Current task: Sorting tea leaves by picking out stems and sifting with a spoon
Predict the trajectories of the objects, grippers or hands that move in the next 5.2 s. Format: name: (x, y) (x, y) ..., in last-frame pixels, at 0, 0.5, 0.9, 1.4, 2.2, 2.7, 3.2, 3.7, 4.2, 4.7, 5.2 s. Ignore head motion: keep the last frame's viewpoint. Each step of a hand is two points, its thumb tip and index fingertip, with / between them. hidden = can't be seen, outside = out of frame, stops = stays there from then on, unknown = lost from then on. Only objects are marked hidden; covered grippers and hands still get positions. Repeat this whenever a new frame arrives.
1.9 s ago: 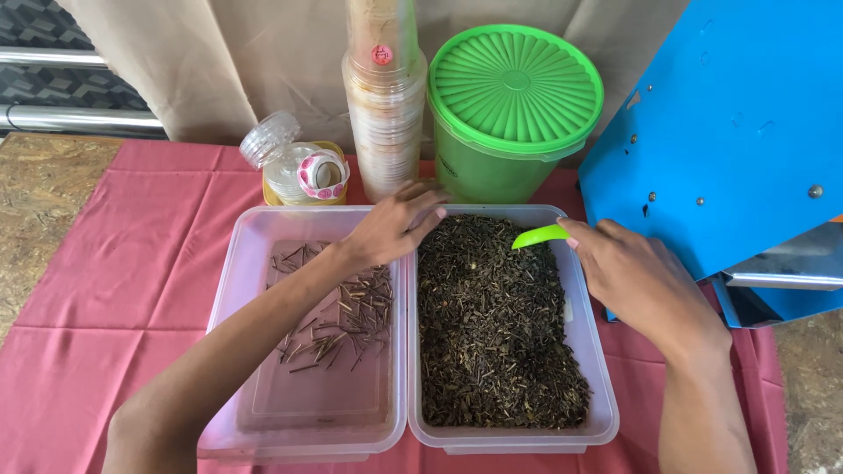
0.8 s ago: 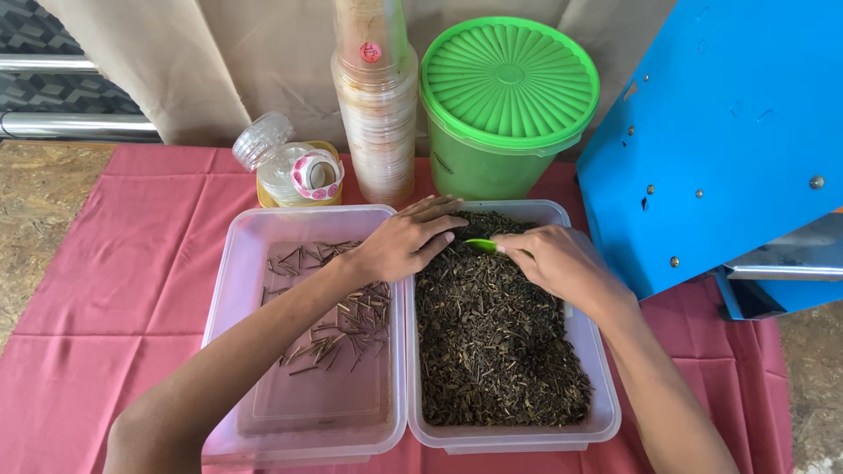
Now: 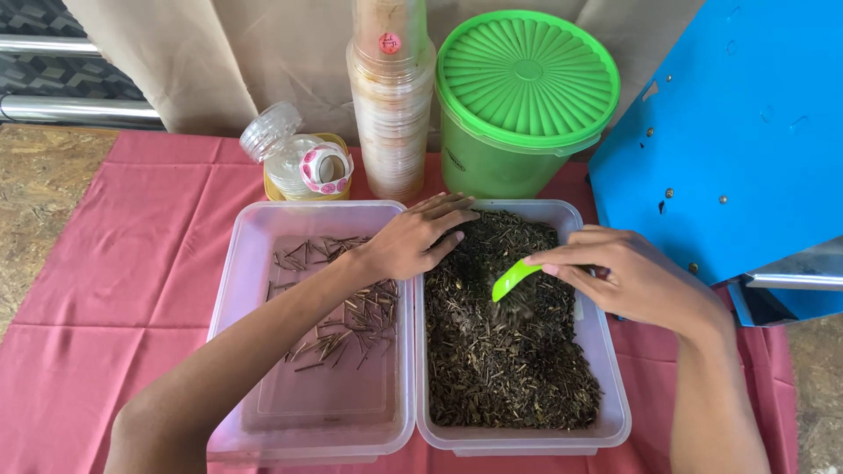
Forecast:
green plastic spoon: (518, 274) (531, 373) (502, 339) (514, 277) (455, 316) (510, 263) (563, 251) (584, 283) (550, 287) (535, 233) (572, 263)
right hand: (549, 275)/(519, 262) (537, 383)/(529, 369) (514, 346)/(496, 336) (534, 294)/(517, 284) (475, 325)/(464, 313) (529, 275)/(513, 254) (578, 273)/(567, 235) (614, 286)/(620, 296) (550, 283)/(565, 310) (565, 246)/(549, 234) (607, 267)/(595, 278)

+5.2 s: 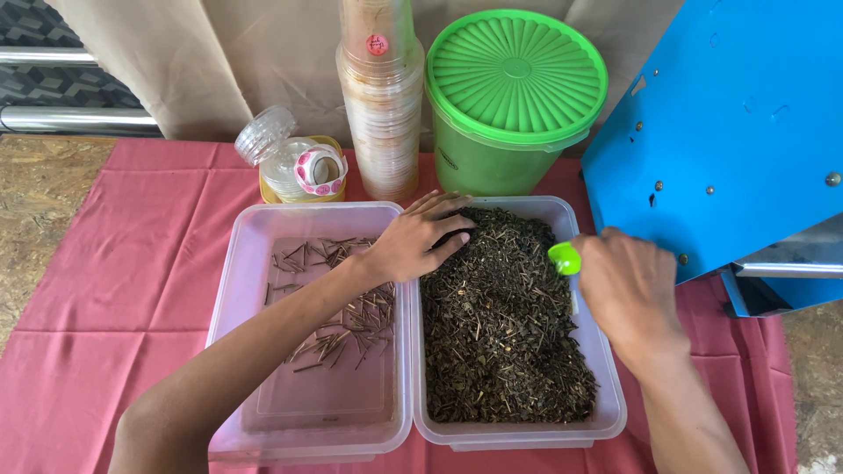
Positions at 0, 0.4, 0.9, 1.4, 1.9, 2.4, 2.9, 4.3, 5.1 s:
green plastic spoon: (566, 258) (563, 306) (552, 264) (534, 217) (558, 262) (533, 275) (520, 264) (540, 235) (547, 252)
left hand: (467, 238)/(470, 229) (467, 239)/(472, 230) (466, 238)/(476, 225) (461, 233)/(479, 214) (478, 266)/(493, 252) (481, 275)/(491, 253) (482, 274)/(492, 236) (465, 243)/(476, 227) (476, 257)/(477, 243)
right hand: (600, 261)/(590, 272) (578, 288)/(579, 305) (562, 260)/(559, 267) (561, 224)/(548, 212) (587, 258)/(590, 276) (553, 277)/(554, 285) (536, 267)/(536, 267) (569, 231)/(573, 238) (572, 250)/(578, 245)

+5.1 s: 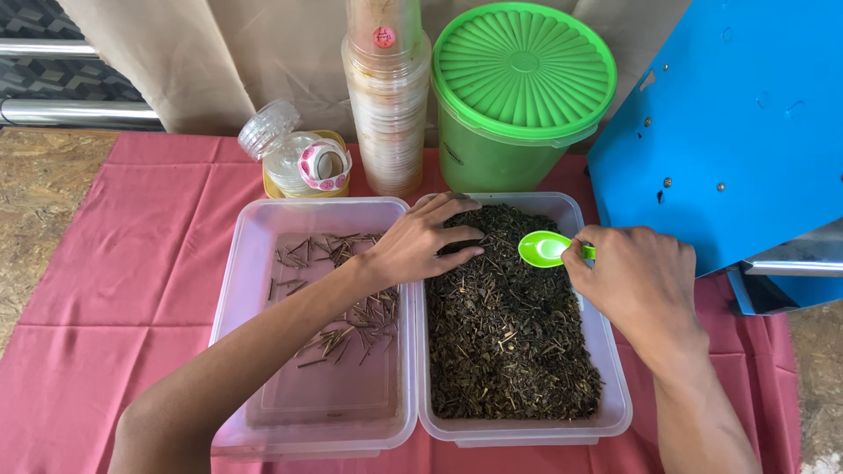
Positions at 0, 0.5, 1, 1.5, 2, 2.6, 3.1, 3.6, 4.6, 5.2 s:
green plastic spoon: (553, 249) (552, 252) (558, 271) (553, 258) (547, 261) (547, 261) (547, 261) (551, 270) (536, 234) (528, 224)
left hand: (480, 253)/(481, 239) (472, 245)/(473, 245) (475, 240)/(478, 238) (474, 240)/(478, 236) (474, 236)/(479, 235) (479, 243)/(484, 235) (476, 237)/(479, 235) (463, 231)/(460, 231) (474, 234)/(474, 234) (478, 232)/(478, 229)
right hand: (577, 247)/(583, 242) (577, 249)/(582, 246) (584, 264)/(593, 286) (556, 242)/(558, 214) (512, 243)/(498, 227) (501, 243)/(490, 241) (527, 219)/(520, 205) (540, 261)/(532, 249) (538, 227)/(547, 229) (547, 203)/(542, 219)

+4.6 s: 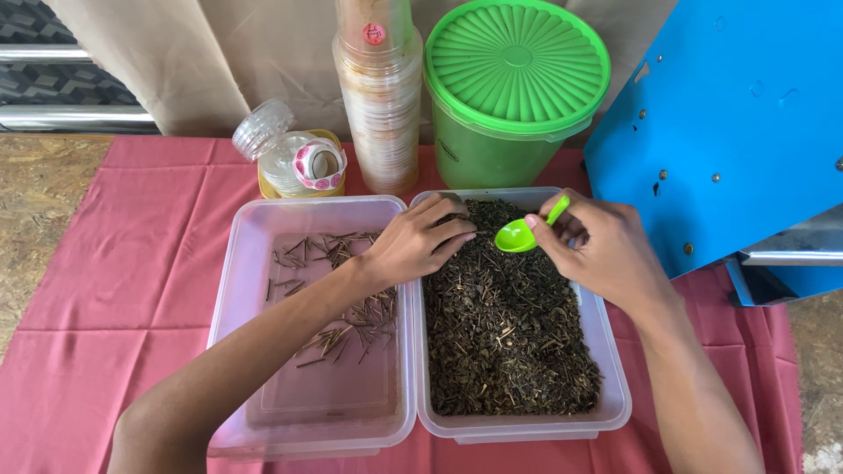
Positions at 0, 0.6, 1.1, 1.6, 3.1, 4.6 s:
green plastic spoon: (528, 229) (520, 219) (514, 219) (511, 220) (548, 223) (539, 200)
small brown tea stem: hidden (485, 223) (404, 237) hidden hidden hidden
left hand: (469, 231)/(469, 231) (474, 229)/(473, 226) (395, 242)/(397, 242) (366, 232)/(372, 230) (477, 260)/(474, 258) (466, 241)/(471, 243)
right hand: (532, 222)/(542, 225) (542, 198)/(537, 215) (540, 199)/(536, 211) (549, 197)/(540, 210) (562, 208)/(555, 209) (544, 209)/(541, 210)

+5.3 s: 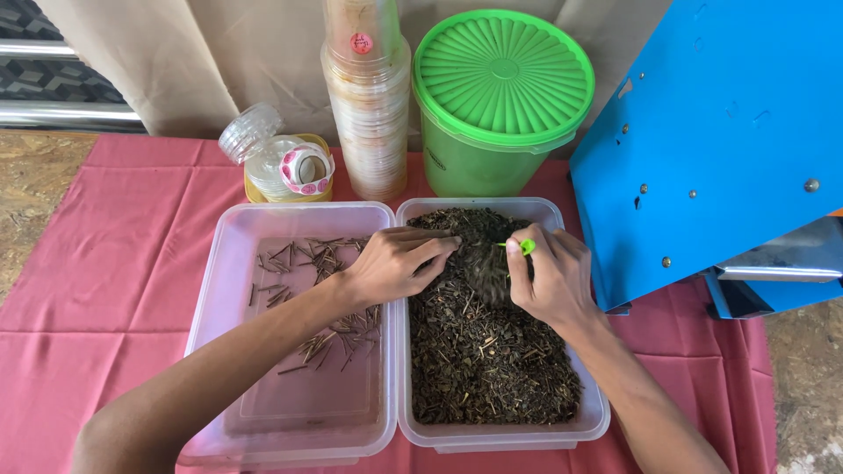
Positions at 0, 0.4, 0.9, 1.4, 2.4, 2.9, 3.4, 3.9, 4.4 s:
green plastic spoon: (520, 245) (527, 239) (507, 270) (495, 291) (511, 246) (516, 251) (515, 260) (511, 253) (510, 244)
left hand: (445, 250)/(454, 249) (444, 255)/(455, 262) (430, 250)/(452, 252) (438, 243)/(455, 237) (446, 246)/(454, 248) (446, 252)/(456, 255) (447, 258)/(468, 255) (454, 262)/(476, 255) (461, 269)/(461, 253)
right hand: (510, 243)/(511, 252) (547, 241)/(535, 240) (523, 279)/(516, 275) (511, 293)/(500, 294) (530, 231)/(522, 244) (532, 227)/(531, 243) (533, 227)/(536, 250) (533, 229)/(528, 249) (532, 225)/(525, 242)

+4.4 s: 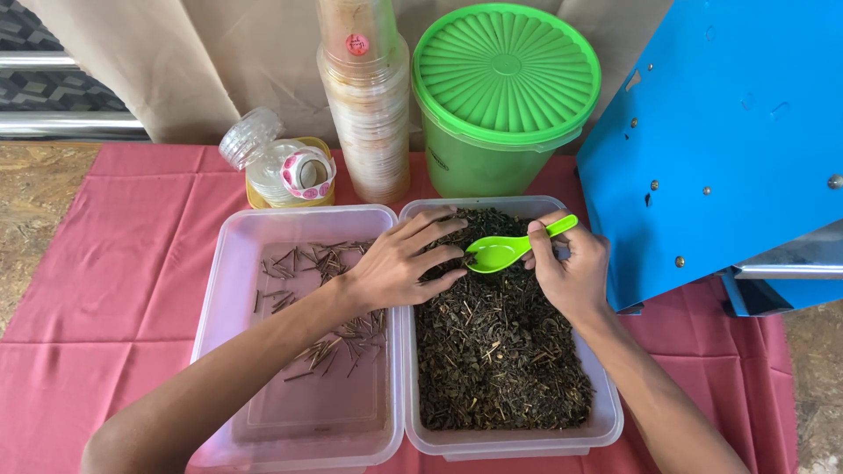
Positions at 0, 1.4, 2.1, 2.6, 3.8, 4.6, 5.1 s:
green plastic spoon: (515, 246) (513, 250) (510, 254) (509, 256) (505, 255) (503, 248) (500, 259)
left hand: (465, 273)/(465, 257) (460, 274)/(466, 269) (467, 279)/(464, 274) (463, 271)/(466, 269) (463, 279)/(468, 277) (459, 253)/(460, 252) (461, 262)/(460, 261)
right hand: (538, 225)/(531, 244) (537, 227)/(527, 247) (530, 228)/(523, 248) (526, 231)/(522, 253) (525, 232)/(520, 252) (507, 257)/(502, 257) (519, 244)/(515, 262)

